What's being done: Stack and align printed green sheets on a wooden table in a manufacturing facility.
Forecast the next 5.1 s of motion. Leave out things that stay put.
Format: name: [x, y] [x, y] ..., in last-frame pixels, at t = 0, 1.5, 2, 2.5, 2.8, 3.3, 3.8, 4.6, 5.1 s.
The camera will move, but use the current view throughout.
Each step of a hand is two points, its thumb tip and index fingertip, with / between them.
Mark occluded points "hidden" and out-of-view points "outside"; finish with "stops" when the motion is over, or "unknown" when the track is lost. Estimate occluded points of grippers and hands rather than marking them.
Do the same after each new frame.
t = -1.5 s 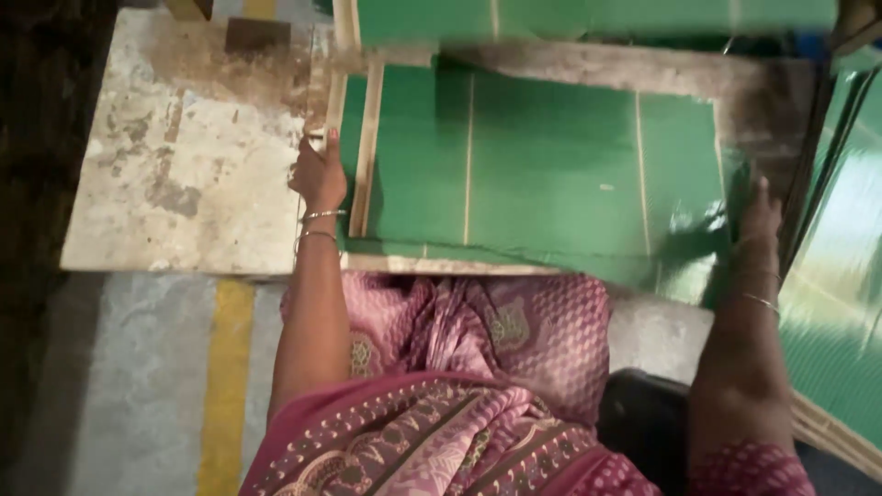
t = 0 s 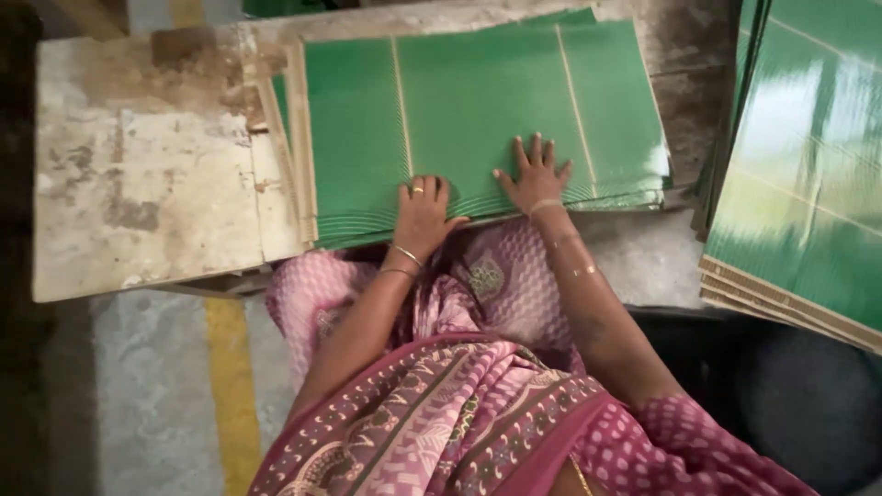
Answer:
stack of green printed sheets: [475, 127] [493, 157] [485, 124] [500, 129] [497, 125] [493, 121] [494, 119] [493, 119] [496, 125]
left hand: [470, 223]/[441, 180] [474, 224]/[456, 178] [483, 217]/[453, 170] [482, 216]/[460, 165] [487, 212]/[449, 164] [484, 210]/[459, 157] [485, 208]/[460, 184] [485, 206]/[452, 183] [485, 213]/[455, 161]
right hand: [494, 169]/[517, 132] [503, 166]/[543, 125] [499, 188]/[512, 147] [509, 175]/[526, 140] [506, 172]/[513, 136] [506, 165]/[529, 125] [510, 156]/[542, 114] [497, 169]/[514, 122] [504, 181]/[516, 143]

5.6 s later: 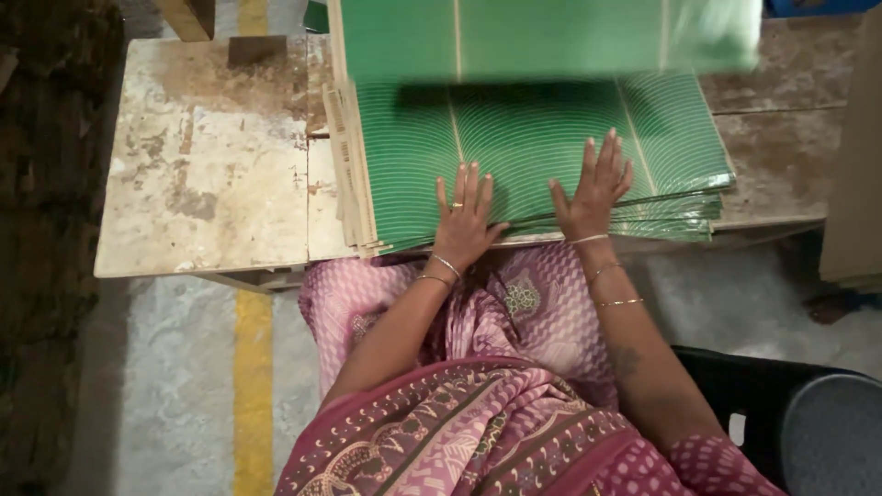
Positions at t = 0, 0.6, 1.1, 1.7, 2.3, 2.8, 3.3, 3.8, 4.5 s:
stack of green printed sheets: [531, 154] [536, 136] [530, 131] [526, 136] [521, 135] [521, 139] [523, 130] [526, 128] [524, 145]
right hand: [547, 178]/[588, 139] [538, 190]/[560, 161] [537, 175]/[567, 137] [537, 176]/[569, 132] [518, 202]/[530, 166] [538, 174]/[567, 132] [516, 197]/[530, 152] [529, 178]/[549, 134] [526, 181]/[558, 134]

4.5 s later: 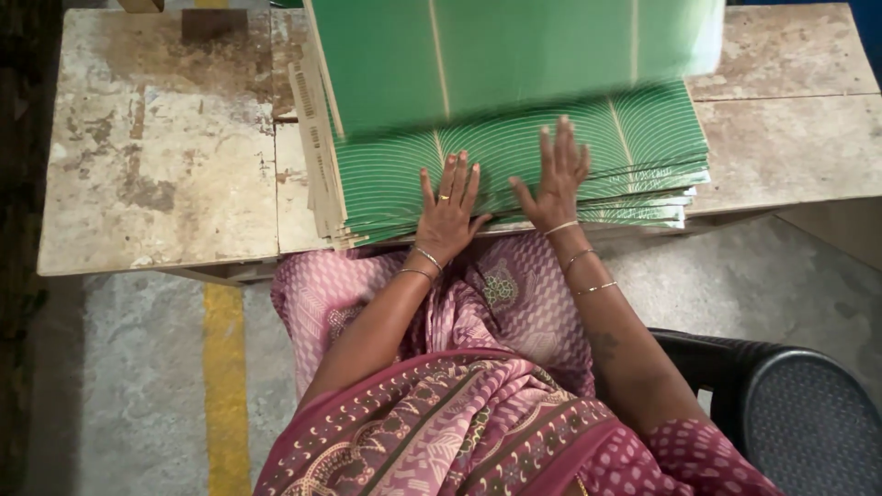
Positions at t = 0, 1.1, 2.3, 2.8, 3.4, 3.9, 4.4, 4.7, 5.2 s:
stack of green printed sheets: [507, 138] [502, 116] [499, 120] [499, 135] [502, 127] [506, 118] [507, 138] [513, 124] [810, 129]
right hand: [509, 175]/[541, 126] [508, 181]/[520, 143] [502, 187]/[515, 140] [524, 173]/[565, 129] [503, 188]/[519, 142] [519, 177]/[538, 143] [541, 179]/[595, 141] [522, 185]/[542, 150] [556, 150]/[610, 103]

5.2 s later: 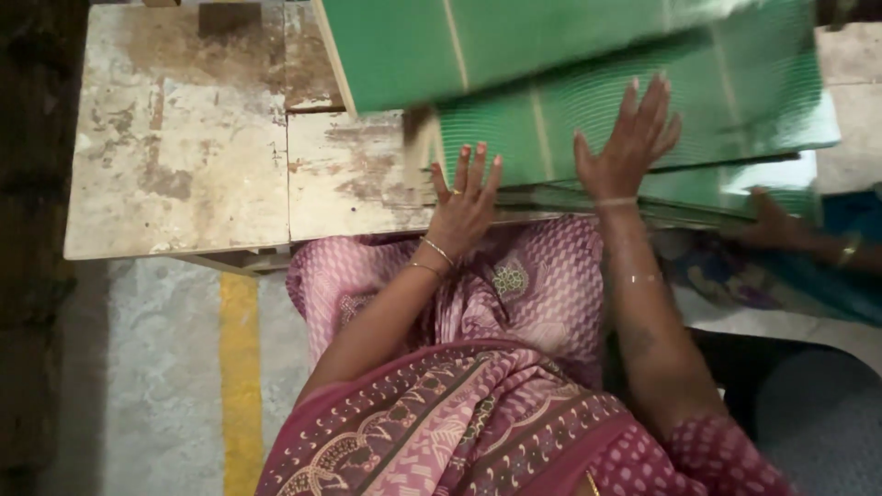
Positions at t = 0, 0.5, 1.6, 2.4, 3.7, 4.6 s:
stack of green printed sheets: hidden [541, 120] [537, 125] [536, 147] [562, 164] [558, 128]
left hand: [492, 197]/[497, 157] [504, 217]/[467, 162] [506, 218]/[498, 178] [506, 231]/[498, 196] [521, 226]/[515, 182] [519, 223]/[508, 176]
right hand: [576, 133]/[635, 84] [491, 183]/[508, 141] [511, 167]/[536, 128] [512, 188]/[534, 151] [551, 154]/[600, 119] [538, 165]/[569, 130]

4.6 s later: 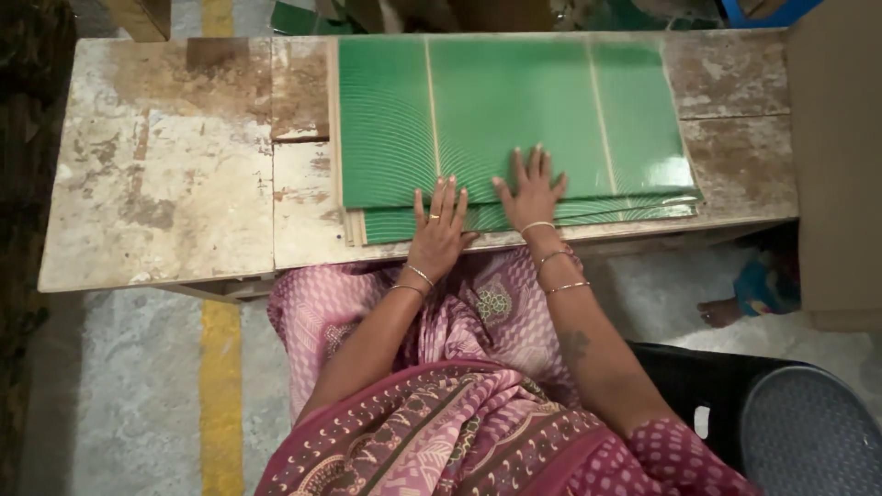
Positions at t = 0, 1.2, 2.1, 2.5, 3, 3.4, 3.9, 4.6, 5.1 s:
stack of green printed sheets: [513, 138] [516, 139] [525, 141] [531, 155] [516, 135] [519, 153] [519, 130] [517, 126] [513, 141]
right hand: [497, 174]/[525, 138] [488, 199]/[507, 165] [496, 208]/[516, 173] [513, 176]/[553, 137] [501, 195]/[524, 163] [510, 175]/[556, 136] [501, 185]/[517, 148] [502, 180]/[514, 145] [504, 166]/[538, 116]

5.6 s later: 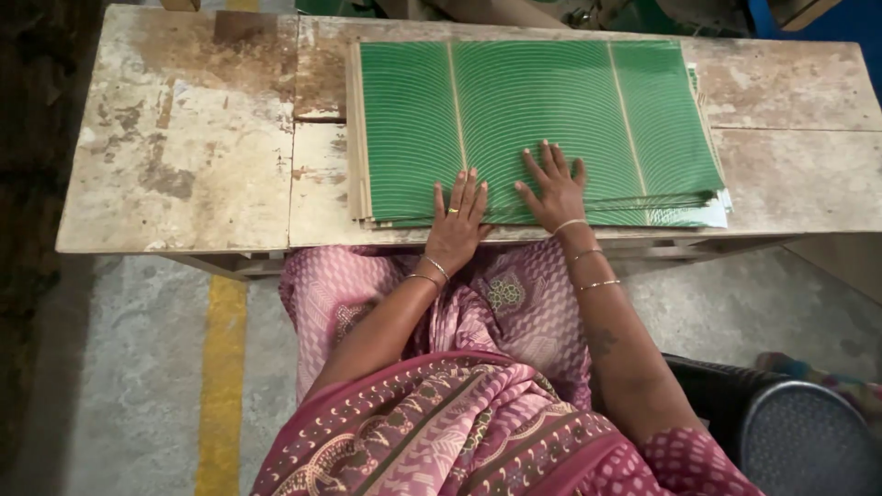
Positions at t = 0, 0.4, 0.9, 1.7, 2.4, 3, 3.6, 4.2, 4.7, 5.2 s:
stack of green printed sheets: [532, 132] [535, 147] [530, 128] [532, 125] [528, 119] [524, 126] [518, 117] [525, 115] [532, 128] [537, 116]
left hand: [494, 228]/[483, 181] [494, 225]/[482, 180] [494, 226]/[482, 180] [494, 224]/[484, 178] [495, 223]/[483, 178] [493, 222]/[484, 174] [490, 222]/[482, 176] [493, 221]/[481, 174] [323, 123]/[282, 130] [407, 144]/[341, 117]
right hand: [515, 183]/[527, 149] [520, 168]/[558, 126] [511, 185]/[525, 148] [518, 178]/[529, 160] [521, 171]/[541, 139] [529, 157]/[579, 120] [500, 195]/[510, 161] [515, 174]/[531, 139] [511, 169]/[554, 125] [516, 166]/[536, 147]

